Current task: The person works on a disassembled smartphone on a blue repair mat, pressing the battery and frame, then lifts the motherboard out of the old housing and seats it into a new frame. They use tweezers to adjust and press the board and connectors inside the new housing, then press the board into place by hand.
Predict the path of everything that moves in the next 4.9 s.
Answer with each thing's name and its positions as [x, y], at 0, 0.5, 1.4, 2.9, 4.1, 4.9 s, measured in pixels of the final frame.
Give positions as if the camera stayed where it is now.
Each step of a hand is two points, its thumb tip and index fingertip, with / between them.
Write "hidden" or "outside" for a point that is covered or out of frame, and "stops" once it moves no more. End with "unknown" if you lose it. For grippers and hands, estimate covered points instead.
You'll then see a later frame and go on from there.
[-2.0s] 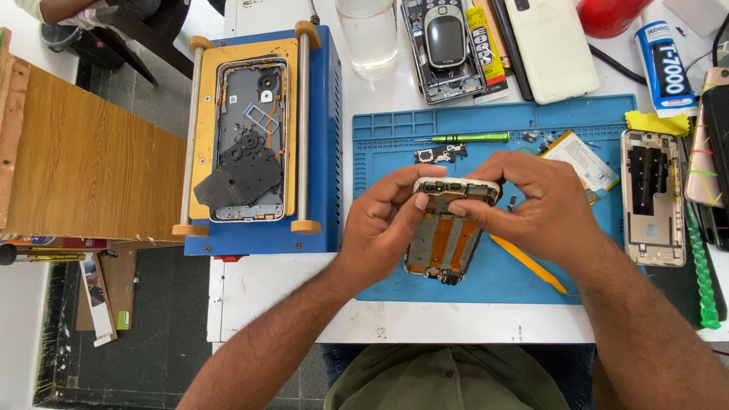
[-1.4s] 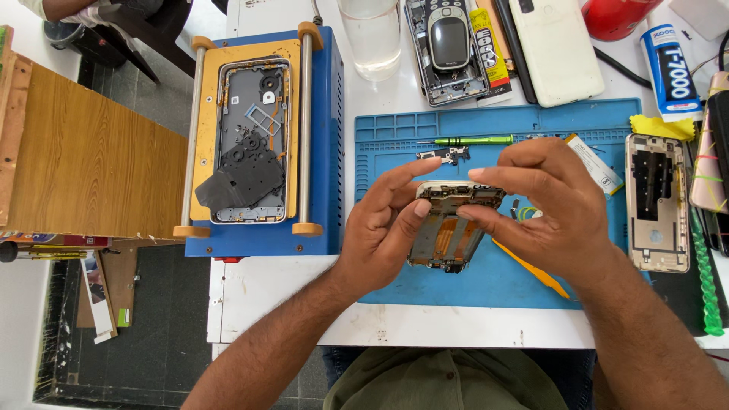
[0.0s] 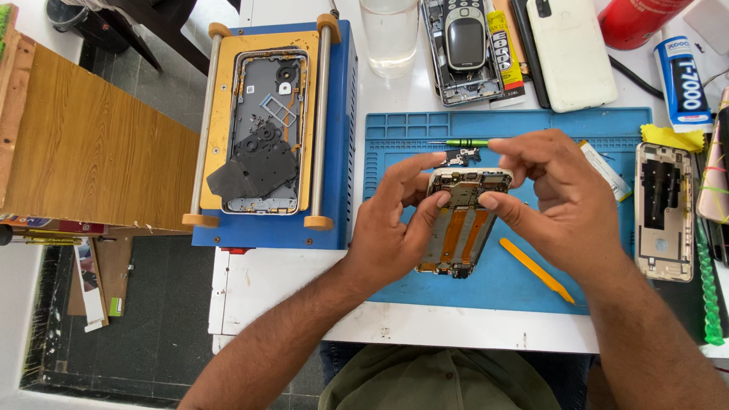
opened white smartphone with motherboard and orange flex cables: [460, 222] [462, 225] [462, 224] [466, 224] [455, 192] [456, 186]
left hand: [444, 200]/[440, 159] [446, 203]/[452, 165] [461, 207]/[461, 194] [454, 207]/[461, 181] [434, 180]/[435, 170] [440, 184]/[433, 170]
right hand: [485, 205]/[493, 151] [483, 207]/[484, 196] [485, 206]/[482, 187] [478, 206]/[482, 164] [471, 210]/[490, 196] [467, 197]/[482, 176]

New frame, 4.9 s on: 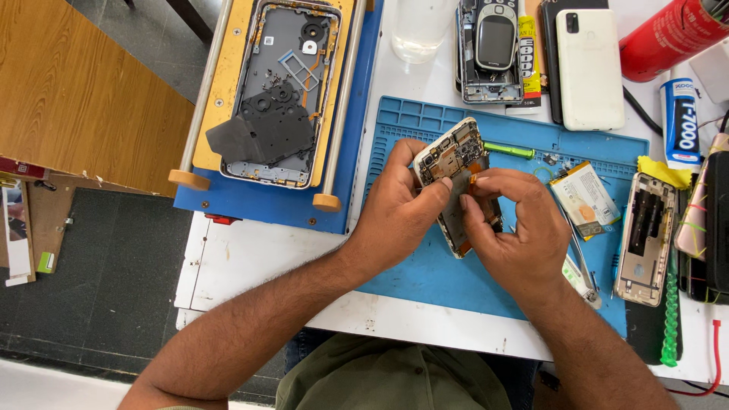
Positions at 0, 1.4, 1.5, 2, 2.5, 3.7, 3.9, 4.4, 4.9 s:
opened white smartphone with motherboard and orange flex cables: [458, 186] [457, 184] [458, 185] [458, 185] [458, 185] [453, 193] [452, 194] [456, 214] [460, 214]
left hand: [443, 182]/[437, 166] [441, 180]/[436, 165] [445, 180]/[440, 165] [445, 181]/[440, 166] [445, 182]/[439, 168] [441, 187]/[441, 178] [439, 189]/[444, 176] [451, 187]/[460, 169] [460, 212]/[466, 132]
right hand: [466, 198]/[488, 180] [463, 196]/[468, 173] [463, 195]/[467, 173] [462, 197]/[461, 176] [462, 198]/[462, 174] [455, 204]/[453, 186] [453, 208]/[451, 189] [482, 197]/[512, 127] [464, 193]/[477, 155]

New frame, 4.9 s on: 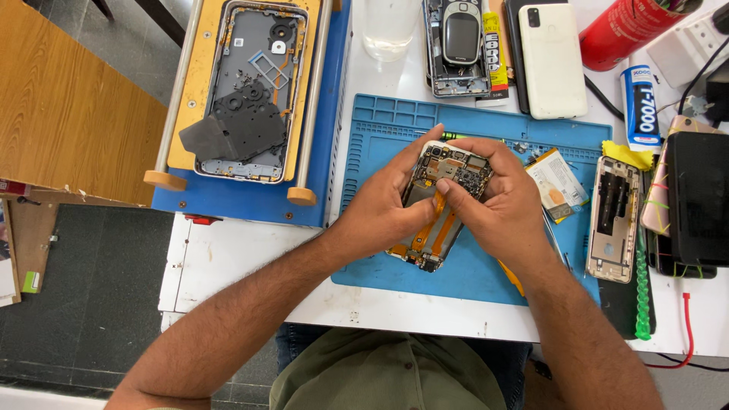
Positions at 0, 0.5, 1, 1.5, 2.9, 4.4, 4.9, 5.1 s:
opened white smartphone with motherboard and orange flex cables: [440, 205] [435, 203] [435, 204] [440, 205] [461, 211] [439, 203] [449, 197] [448, 198]
left hand: [439, 203]/[440, 126] [438, 192]/[444, 127] [437, 192]/[445, 126] [439, 196]/[446, 129] [456, 220]/[464, 154] [439, 188]/[437, 124] [449, 206]/[436, 115] [447, 209]/[435, 119]
right hand: [443, 185]/[453, 148] [475, 189]/[453, 139] [460, 195]/[456, 140] [467, 196]/[460, 141] [484, 225]/[504, 165] [460, 201]/[478, 117] [457, 198]/[491, 110] [450, 195]/[485, 114]

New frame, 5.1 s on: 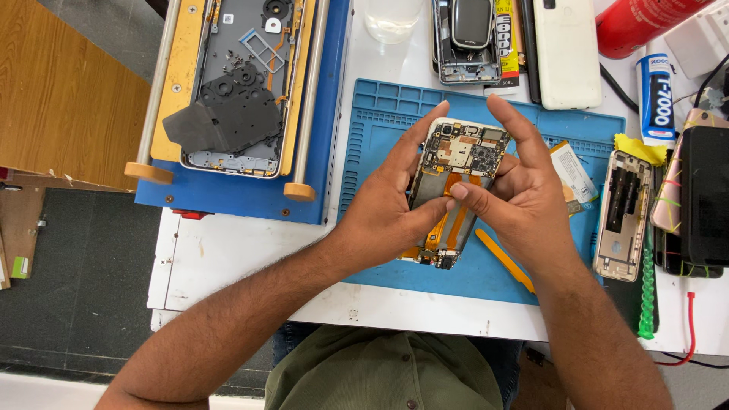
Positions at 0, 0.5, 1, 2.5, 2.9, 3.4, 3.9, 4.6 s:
opened white smartphone with motherboard and orange flex cables: [452, 192] [466, 188] [480, 164] [436, 192] [423, 235] [406, 245] stops
left hand: [450, 204]/[440, 108] [456, 213]/[434, 116] [460, 219]/[458, 206] [437, 175]/[430, 125] [432, 214]/[447, 177] [421, 225]/[436, 204] [417, 219]/[427, 212] [421, 222]/[422, 214]
right hand: [454, 189]/[494, 103] [470, 171]/[503, 108] [490, 148]/[546, 71] [461, 171]/[465, 133] [528, 149]/[542, 126] [445, 270]/[457, 235] [459, 277]/[452, 252] [457, 272]/[449, 246]

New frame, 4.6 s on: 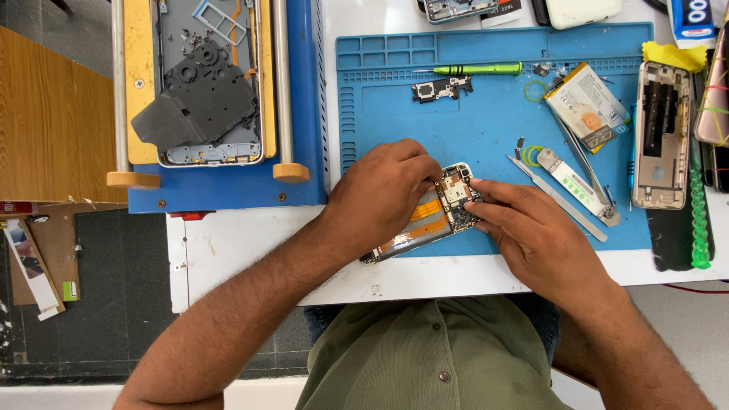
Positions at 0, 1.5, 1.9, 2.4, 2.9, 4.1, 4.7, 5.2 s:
left hand: [433, 186]/[434, 177] [426, 229]/[431, 193] [427, 227]/[431, 195] [426, 227]/[433, 192] [425, 224]/[427, 179] stops
right hand: [479, 231]/[467, 205] [493, 221]/[451, 183] [495, 223]/[453, 182] [489, 220]/[453, 181] [500, 219]/[455, 179] [495, 216]/[454, 176] [488, 215]/[452, 178] [481, 221]/[446, 179]

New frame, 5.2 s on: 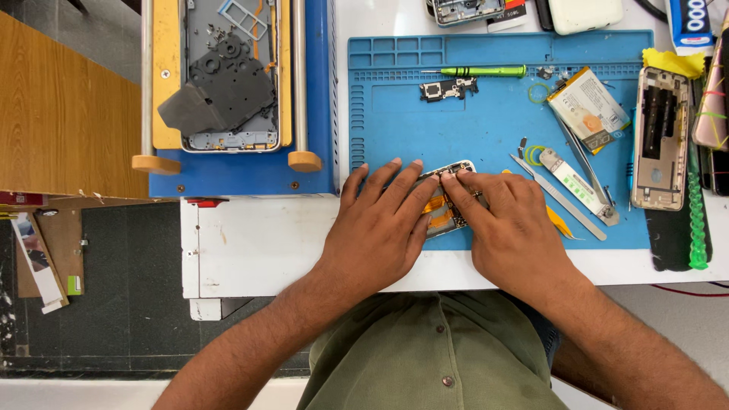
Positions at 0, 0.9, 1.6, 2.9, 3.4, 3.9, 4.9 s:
straight metal tweezers: [583, 159] [624, 151] [536, 189] [529, 175] [525, 177] [520, 178] [518, 181]
left hand: [424, 221]/[431, 177] [437, 237]/[431, 181] [440, 241]/[426, 192] [448, 244]/[433, 192] [447, 243]/[431, 192] [441, 241]/[432, 180] [438, 240]/[432, 173]
right hand: [484, 220]/[450, 177] [650, 157]/[659, 160] [493, 190]/[491, 179] [490, 180]/[486, 173] [486, 179]/[481, 173] [481, 179]/[476, 172] [471, 181]/[471, 174]

